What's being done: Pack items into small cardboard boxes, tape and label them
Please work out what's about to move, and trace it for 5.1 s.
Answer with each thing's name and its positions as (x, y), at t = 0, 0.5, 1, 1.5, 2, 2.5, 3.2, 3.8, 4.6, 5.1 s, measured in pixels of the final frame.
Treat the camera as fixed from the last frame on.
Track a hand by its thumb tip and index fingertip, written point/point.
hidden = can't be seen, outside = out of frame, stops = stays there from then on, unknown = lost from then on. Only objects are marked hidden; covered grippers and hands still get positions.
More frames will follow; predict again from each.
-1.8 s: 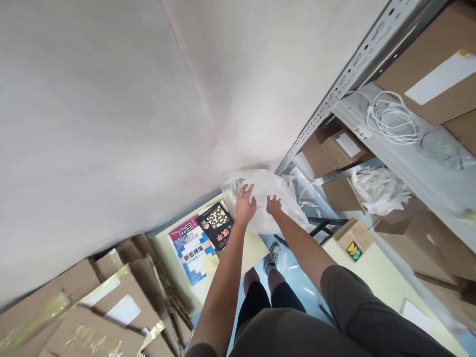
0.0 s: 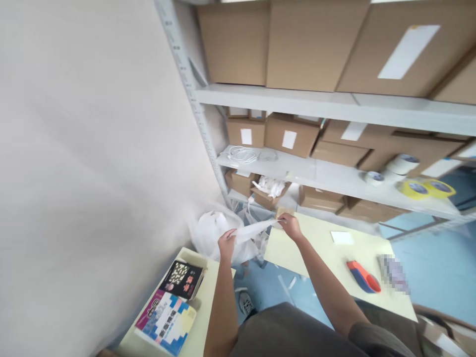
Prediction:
white foam wrapping sheet: (253, 230) (334, 242) (319, 238) (315, 241) (315, 230) (315, 247) (310, 246) (319, 250) (313, 245) (316, 247)
orange and blue tape dispenser: (364, 277) (364, 277) (364, 277) (364, 277) (364, 277) (364, 277) (364, 277) (361, 268) (365, 269) (365, 269)
left hand: (234, 238)/(237, 231) (293, 230)/(293, 229) (281, 220)/(278, 220) (289, 241)/(291, 242) (285, 236)/(290, 235) (288, 248)/(288, 250) (287, 256)/(292, 239) (292, 257)/(293, 240) (294, 253)/(292, 241) (277, 221)/(274, 218)
right hand: (280, 222)/(279, 221) (368, 250)/(369, 254) (355, 250)/(354, 255) (340, 248)/(340, 255) (349, 245)/(346, 245) (341, 262)/(344, 267) (327, 259)/(328, 249) (360, 273)/(365, 266) (328, 266)/(325, 255) (289, 227)/(288, 220)

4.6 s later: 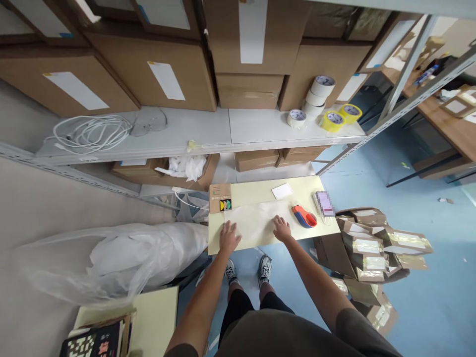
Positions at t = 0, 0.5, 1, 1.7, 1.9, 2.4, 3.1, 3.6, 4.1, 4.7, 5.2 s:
white foam wrapping sheet: (254, 220) (257, 222) (257, 222) (257, 222) (262, 220) (270, 219) (264, 219) (248, 220) (254, 217) (250, 220) (218, 205)
small tan book with colorful cover patch: (220, 198) (221, 199) (214, 200) (240, 222) (240, 222) (259, 217) (262, 219) (245, 221) (254, 217) (250, 220) (220, 205)
left hand: (239, 235)/(235, 223) (212, 210)/(210, 206) unknown
right hand: (274, 230)/(271, 219) (228, 209)/(226, 201) (219, 204)/(223, 201) (246, 231)/(246, 223) (245, 232)/(246, 224) (255, 222)/(254, 222) (267, 229)/(266, 221) (249, 226)/(249, 219) (266, 220)/(265, 219) (260, 222)/(258, 222) unknown

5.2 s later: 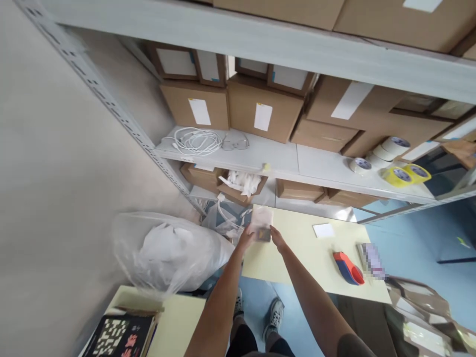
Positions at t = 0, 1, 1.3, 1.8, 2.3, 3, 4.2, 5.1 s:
small cardboard box with white labels: hidden hidden hidden outside hidden hidden (286, 235) (290, 252)
left hand: (254, 233)/(253, 226) outside outside unknown

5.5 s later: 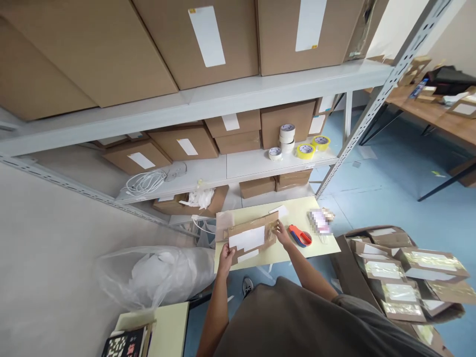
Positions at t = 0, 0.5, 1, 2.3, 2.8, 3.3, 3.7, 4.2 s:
small cardboard box with white labels: (253, 237) (256, 234) (260, 234) (262, 238) (257, 238) (259, 233) (263, 236) (269, 236)
left hand: (236, 248)/(233, 244) (243, 241)/(233, 229) (249, 246)/(244, 232) (252, 239)/(248, 228) (251, 242)/(246, 232) (251, 230)/(245, 228) (252, 231)/(247, 230) (257, 233)/(251, 232)

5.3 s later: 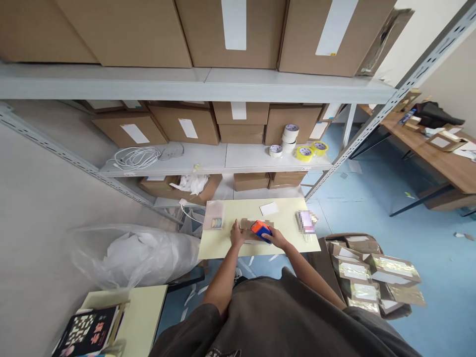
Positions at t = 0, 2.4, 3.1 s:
orange and blue tape dispenser: (262, 231) (258, 230) (272, 232)
left hand: (246, 225)/(239, 219) (245, 237)/(245, 223) (248, 240)/(249, 222)
right hand: (262, 234)/(263, 232) (255, 232)/(260, 231) (268, 234)/(275, 233)

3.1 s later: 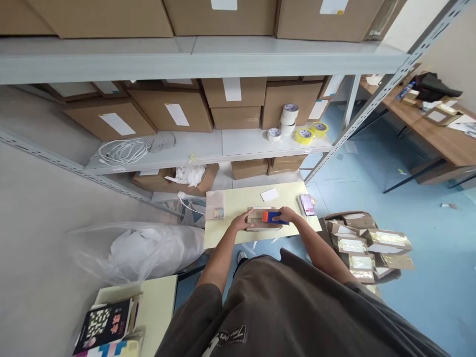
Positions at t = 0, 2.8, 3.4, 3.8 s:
orange and blue tape dispenser: (274, 217) (295, 220) stops
small cardboard box with white labels: (262, 220) (256, 210) (249, 199) (249, 205)
left hand: (252, 226)/(251, 209) (250, 216)/(242, 208) (245, 213)/(239, 206) (236, 213)/(232, 201)
right hand: (272, 220)/(277, 218) (269, 213)/(268, 211) (275, 198)/(271, 198) (273, 207)/(273, 205)

